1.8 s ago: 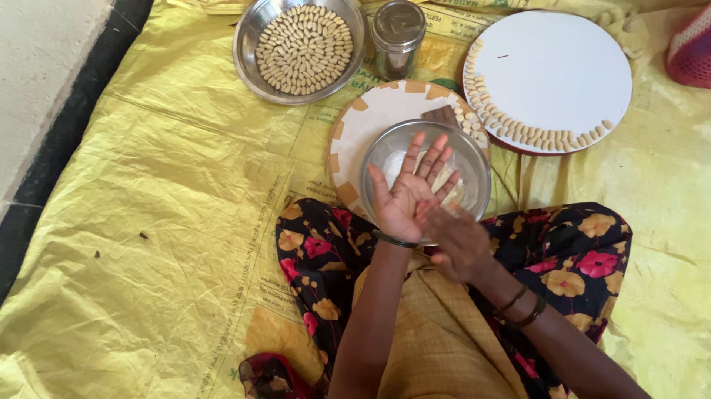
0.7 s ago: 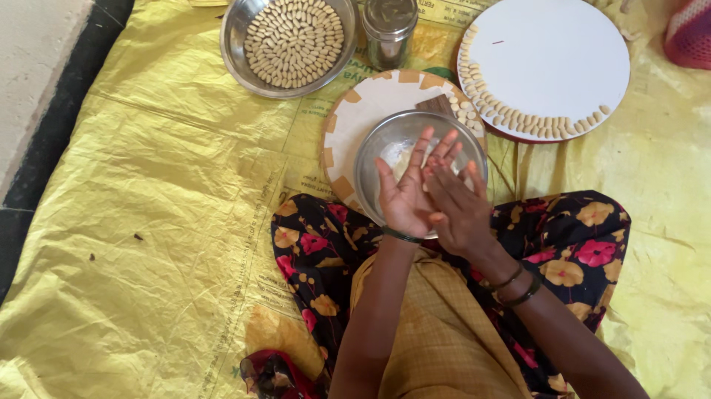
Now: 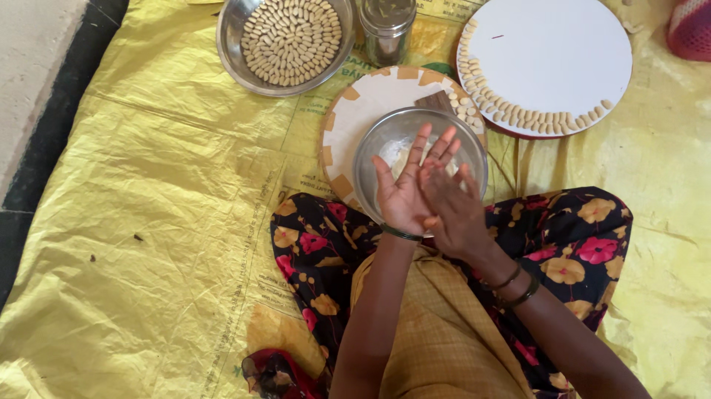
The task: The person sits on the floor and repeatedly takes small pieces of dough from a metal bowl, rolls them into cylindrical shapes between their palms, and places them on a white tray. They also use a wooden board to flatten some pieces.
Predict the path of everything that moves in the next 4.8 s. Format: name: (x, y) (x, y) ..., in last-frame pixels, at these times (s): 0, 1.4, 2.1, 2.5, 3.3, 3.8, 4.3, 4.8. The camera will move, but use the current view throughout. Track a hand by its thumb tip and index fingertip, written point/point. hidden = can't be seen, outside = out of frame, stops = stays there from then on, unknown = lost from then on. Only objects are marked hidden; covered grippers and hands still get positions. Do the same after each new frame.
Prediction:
small dough piece: hidden (428, 197) (496, 126) (483, 121) hidden hidden hidden hidden
left hand: (368, 159)/(427, 126) (384, 155)/(425, 134) (430, 195)/(420, 152) (425, 191)/(428, 168) (414, 177)/(410, 174) (411, 178)/(407, 173) (408, 183)/(408, 181) (414, 174)/(410, 172)
right hand: (431, 220)/(426, 185) (429, 201)/(431, 188) (499, 128)/(498, 122) (489, 123)/(485, 118) (430, 193)/(426, 171) (423, 183)/(421, 176) (419, 183)/(421, 179) (419, 184)/(418, 182)

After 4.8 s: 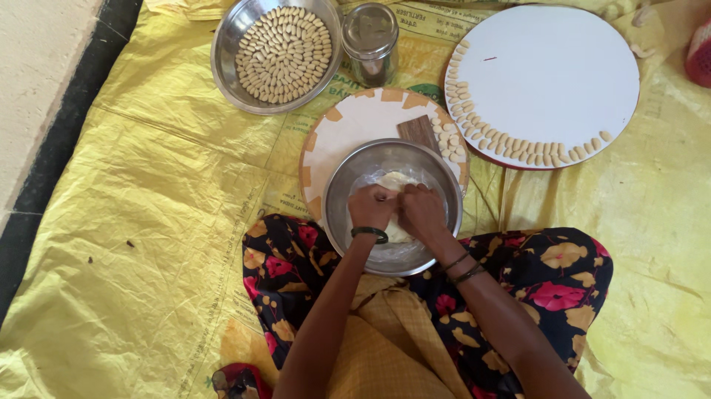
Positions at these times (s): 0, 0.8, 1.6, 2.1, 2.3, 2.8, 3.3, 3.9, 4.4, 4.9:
small dough piece: hidden (419, 183) (428, 176) (435, 175) (426, 178) hidden hidden hidden hidden hidden
left hand: (395, 197)/(391, 194) (413, 184)/(413, 182) (400, 188)/(398, 192) (402, 195)/(400, 187) (411, 190)/(409, 182) (370, 169)/(398, 157) (353, 159)/(391, 140) (354, 158)/(400, 136) (363, 157)/(414, 137) (357, 156)/(408, 135)
right hand: (401, 207)/(401, 205) (415, 188)/(415, 173) (442, 174)/(431, 170) (440, 176)/(428, 164) (428, 179)/(420, 171) (400, 203)/(396, 190) (403, 216)/(391, 193) (402, 222)/(387, 197) (414, 215)/(406, 185) (414, 221)/(398, 195)

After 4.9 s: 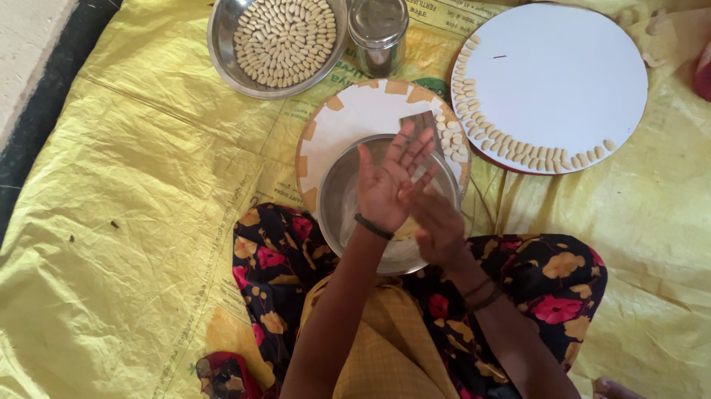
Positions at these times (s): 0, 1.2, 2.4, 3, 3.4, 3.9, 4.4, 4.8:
small dough piece: hidden hidden hidden (432, 180) (446, 168) (489, 143) (464, 131) (457, 132)
left hand: (359, 147)/(414, 128) (364, 149)/(426, 130) (360, 146)/(412, 129) (411, 213)/(411, 178) (419, 199)/(410, 165) (419, 191)/(406, 157) stops
right hand: (416, 220)/(400, 192) (413, 237)/(402, 199) (407, 209)/(403, 186) (433, 186)/(430, 168) (445, 168)/(440, 154) (489, 141)/(482, 141) (464, 133)/(462, 125) (460, 134)/(461, 128)

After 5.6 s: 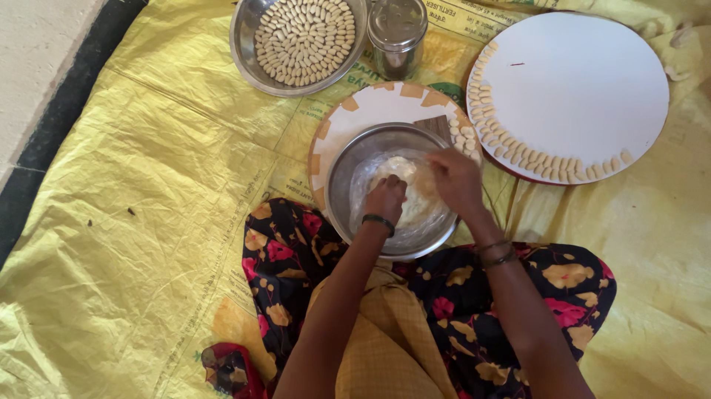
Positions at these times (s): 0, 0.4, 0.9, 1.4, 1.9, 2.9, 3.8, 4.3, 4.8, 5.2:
small dough piece: hidden (403, 192) hidden hidden hidden (426, 169) (439, 165) (445, 159) (436, 167) hidden
left hand: (401, 198)/(401, 194) (397, 191)/(398, 187) (392, 199)/(387, 176) (404, 204)/(397, 173) (405, 195)/(402, 190) (414, 168)/(418, 164) (420, 172)/(420, 167) (406, 187)/(409, 182) (417, 170)/(421, 166) (385, 157)/(422, 144)
right hand: (434, 163)/(430, 155) (410, 196)/(408, 189) (398, 202)/(402, 194) (400, 201)/(398, 191) (403, 194)/(405, 189) (424, 180)/(422, 159) (438, 163)/(435, 165) (447, 159)/(437, 155) (441, 169)/(434, 163) (426, 179)/(421, 170)

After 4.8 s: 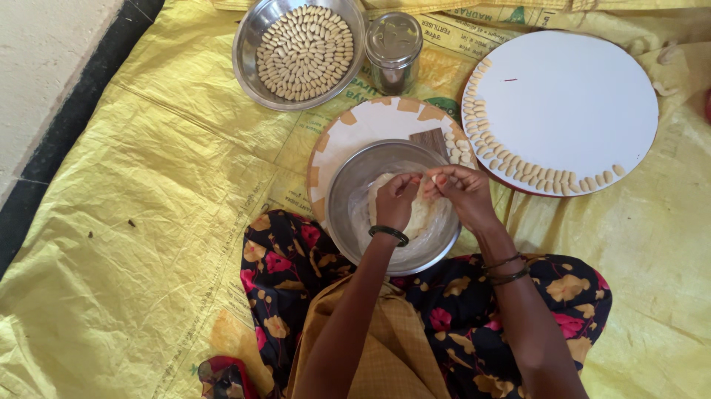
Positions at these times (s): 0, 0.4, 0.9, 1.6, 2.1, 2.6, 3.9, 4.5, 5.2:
small dough piece: (434, 178) hidden hidden hidden (414, 186) hidden hidden hidden (414, 200)
left hand: (415, 182)/(420, 177) (384, 169)/(420, 157) (368, 158)/(418, 138) (364, 158)/(417, 137) stops
right hand: (439, 180)/(432, 175) (424, 190)/(420, 182) (413, 220)/(399, 193) (417, 229)/(400, 201) (426, 213)/(419, 182) (426, 237)/(406, 205) (426, 225)/(408, 194) (420, 239)/(403, 203) (431, 228)/(413, 197)

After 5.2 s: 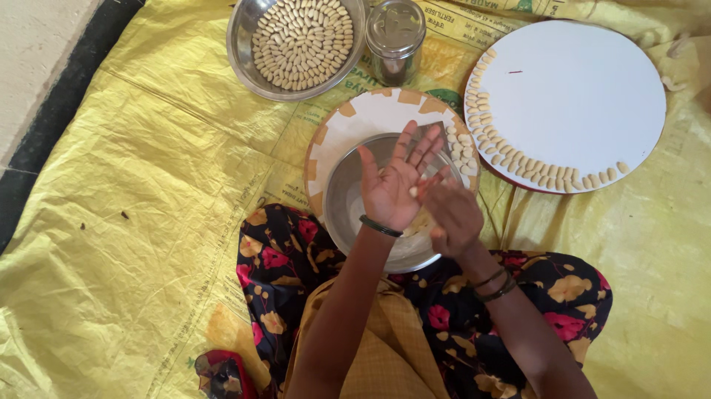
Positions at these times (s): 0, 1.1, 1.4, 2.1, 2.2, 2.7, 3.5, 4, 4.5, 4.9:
small dough piece: (414, 192) hidden hidden (480, 141) (483, 135) (463, 124) hidden hidden hidden hidden
left hand: (359, 150)/(420, 124) (361, 149)/(420, 126) (354, 153)/(409, 131) (416, 204)/(409, 169) (421, 215)/(404, 172) (426, 215)/(406, 168) (426, 205)/(401, 157) (409, 204)/(386, 152) (405, 204)/(388, 155) (404, 203)/(390, 156)
right hand: (432, 221)/(413, 189) (422, 226)/(407, 187) (407, 203)/(406, 183) (481, 140)/(483, 132) (486, 135)/(487, 128) (468, 123)/(468, 119) (465, 132)/(459, 124) (396, 198)/(398, 192) stops

